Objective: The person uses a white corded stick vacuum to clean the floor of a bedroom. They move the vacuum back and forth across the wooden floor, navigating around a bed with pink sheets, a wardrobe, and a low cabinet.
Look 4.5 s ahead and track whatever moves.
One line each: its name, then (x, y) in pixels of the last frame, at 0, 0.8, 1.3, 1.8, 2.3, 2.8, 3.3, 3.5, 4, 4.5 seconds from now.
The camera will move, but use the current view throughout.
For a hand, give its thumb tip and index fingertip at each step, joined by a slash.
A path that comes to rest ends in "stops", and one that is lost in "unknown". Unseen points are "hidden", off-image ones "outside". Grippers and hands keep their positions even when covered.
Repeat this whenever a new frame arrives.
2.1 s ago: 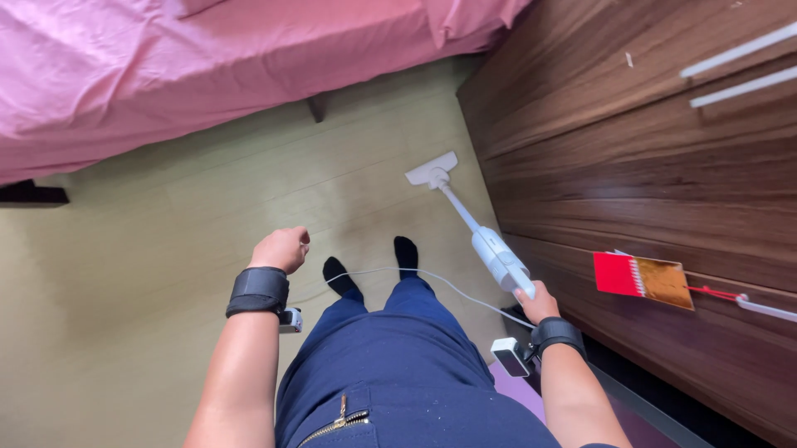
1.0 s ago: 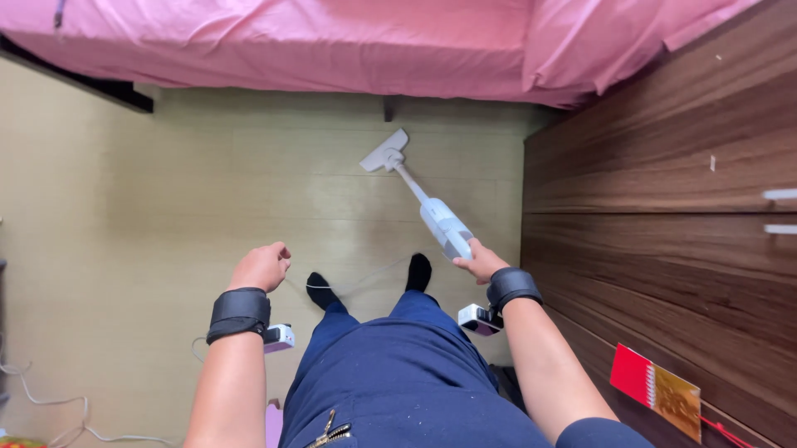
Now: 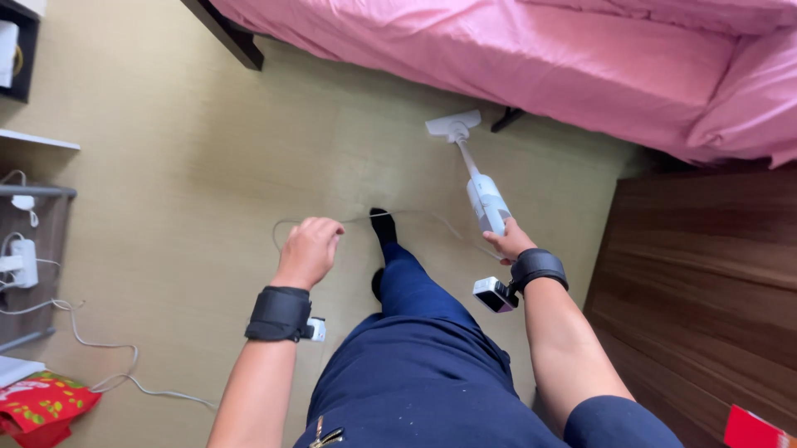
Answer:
white corded stick vacuum: (482, 192) (418, 66) (393, 86) (344, 102) (286, 48) (244, 11) (164, 22) (146, 27) (99, 54) (50, 51)
left hand: (336, 237)/(338, 233) (226, 69)/(228, 68) (176, 37)/(180, 38) (82, 69)/(87, 70) (20, 75)/(27, 77) outside outside outside outside outside
right hand: (483, 233)/(500, 224) (413, 109)/(426, 106) (399, 132)/(408, 127) (350, 152)/(361, 141) (291, 97)/(304, 89) (242, 57)/(261, 50) (163, 68)/(186, 62) (141, 77)/(165, 71) (102, 103)/(121, 92) (78, 91)/(84, 79)

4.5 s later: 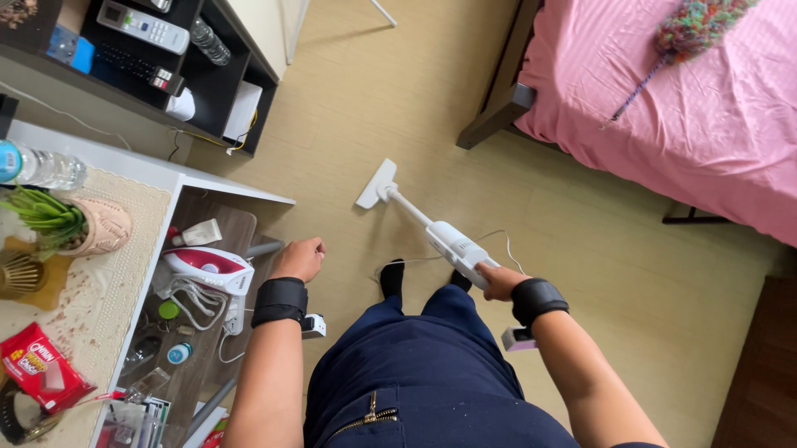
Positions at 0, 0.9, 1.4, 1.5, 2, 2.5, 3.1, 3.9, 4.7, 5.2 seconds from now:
white corded stick vacuum: (443, 235) (377, 161) (363, 155) (372, 157) (459, 215) (475, 276) (373, 243) (268, 273) (248, 344) (243, 396)
left hand: (320, 253)/(321, 250) (302, 251)/(301, 249) (300, 256)/(299, 256) (300, 256)/(297, 255) (313, 287)/(312, 285) (353, 304)/(352, 303) (367, 288)/(360, 275) (289, 312)/(278, 295) (248, 406)/(232, 385) outside
right hand: (487, 295)/(478, 273) (418, 206)/(415, 184) (401, 199)/(399, 179) (415, 202)/(412, 182) (508, 268)/(504, 241) (526, 333)/(516, 304) (397, 312)/(392, 281) (295, 361)/(287, 321) (317, 366)/(293, 335) (344, 357)/(328, 328)

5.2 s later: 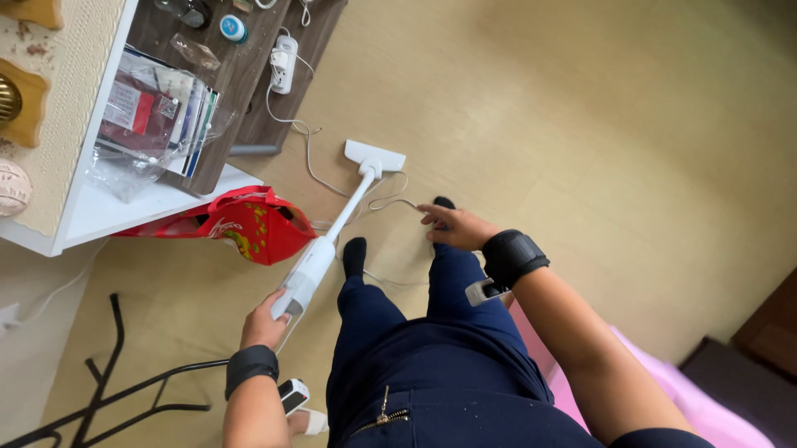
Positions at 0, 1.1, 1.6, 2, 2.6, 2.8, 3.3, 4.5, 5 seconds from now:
white corded stick vacuum: (319, 254) (297, 264) (309, 234) (299, 250) (310, 209) (311, 225) (384, 202) (485, 215) (521, 174)
left hand: (288, 315)/(282, 288) (258, 317)/(254, 293) (279, 285)/(271, 267) (268, 303)/(262, 284) (281, 254)/(274, 237) (283, 272)/(277, 254) (358, 237)/(356, 219) (456, 276)/(466, 261) (517, 213)/(520, 202)
right hand: (429, 237)/(417, 206) (440, 244)/(439, 227) (428, 250)/(424, 232) (427, 254)/(425, 237) (420, 253)/(417, 235) (422, 256)/(420, 237) (431, 263)/(427, 243) (589, 278)/(581, 255) (612, 277)/(608, 254)

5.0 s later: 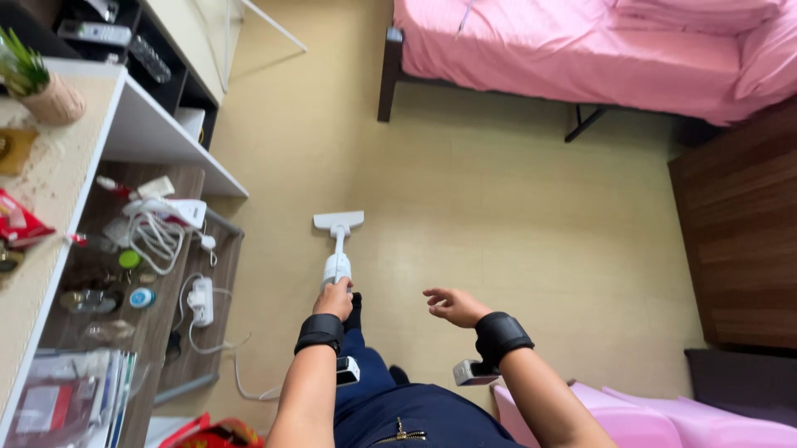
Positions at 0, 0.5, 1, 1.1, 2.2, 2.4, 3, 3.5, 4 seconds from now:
white corded stick vacuum: (337, 264) (318, 247) (318, 210) (336, 206) (337, 168) (326, 149) (317, 64) (288, 86) (262, 113)
left hand: (349, 294)/(350, 285) (328, 275)/(329, 264) (309, 228)/(309, 210) (327, 226)/(333, 213) (336, 192)/(333, 184) (328, 169)/(325, 161) (322, 82)/(322, 79) (299, 109)/(292, 107) (273, 130)/(264, 126)
right hand: (431, 310)/(425, 294) (368, 261)/(361, 251) (382, 200)/(375, 194) (399, 187)/(392, 181) (428, 124)/(419, 121) (422, 103)/(414, 99) (389, 23)/(379, 24) (362, 4)/(353, 8) (341, 50)/(334, 51)

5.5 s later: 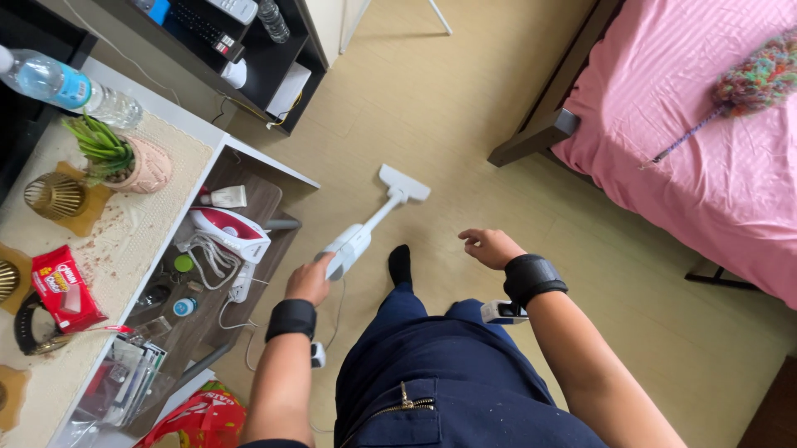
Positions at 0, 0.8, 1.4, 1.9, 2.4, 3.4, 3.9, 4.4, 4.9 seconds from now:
white corded stick vacuum: (354, 240) (447, 229) (393, 305) (398, 280) (547, 255) (565, 292) (686, 257) (749, 256) (618, 288)
left hand: (324, 278)/(332, 253) (432, 273)/(428, 248) (353, 368)/(347, 347) (349, 324)/(347, 302) (513, 287)/(514, 274) (524, 318)/(524, 303) (645, 275)/(646, 259) (709, 279)/(707, 260) (581, 302)/(584, 283)
right hand: (468, 248)/(462, 236) (559, 300)/(551, 288) (543, 307)/(533, 296) (579, 324)/(570, 312) (665, 356)/(656, 343) (744, 398)/(735, 382) (782, 390)/(772, 376) outside/(792, 364) outside

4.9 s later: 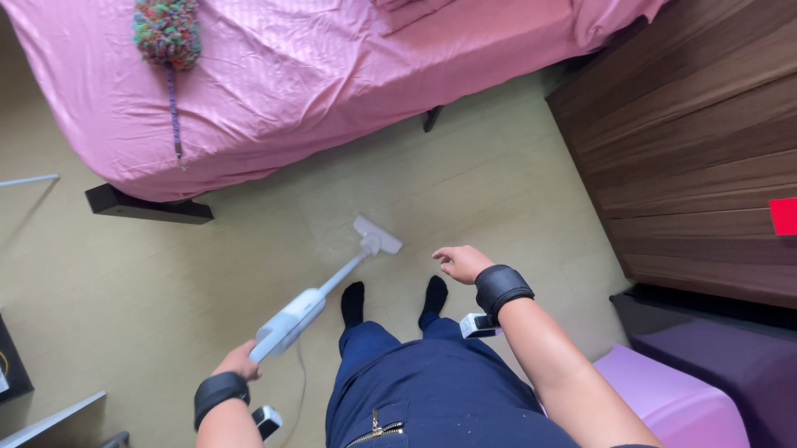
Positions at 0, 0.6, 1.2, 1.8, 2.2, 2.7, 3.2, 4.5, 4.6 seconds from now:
white corded stick vacuum: (305, 306) (418, 231) (479, 198) (389, 287) (450, 264) (557, 236) (482, 297) (556, 292) (532, 302)
left hand: (260, 370)/(261, 344) (390, 276)/(382, 257) (456, 241)/(452, 223) (339, 337)/(343, 321) (405, 297)/(410, 284) (544, 287)/(532, 264) (440, 353)/(437, 332) (515, 334)/(514, 312) (485, 346)/(485, 324)
right hand: (443, 267)/(434, 256) (548, 280)/(539, 268) (580, 305)/(572, 292) (573, 283)/(564, 272) (641, 283)/(629, 269) (684, 298)/(667, 287) (658, 317)/(641, 306) (703, 356)/(689, 342) (706, 357)/(692, 343)

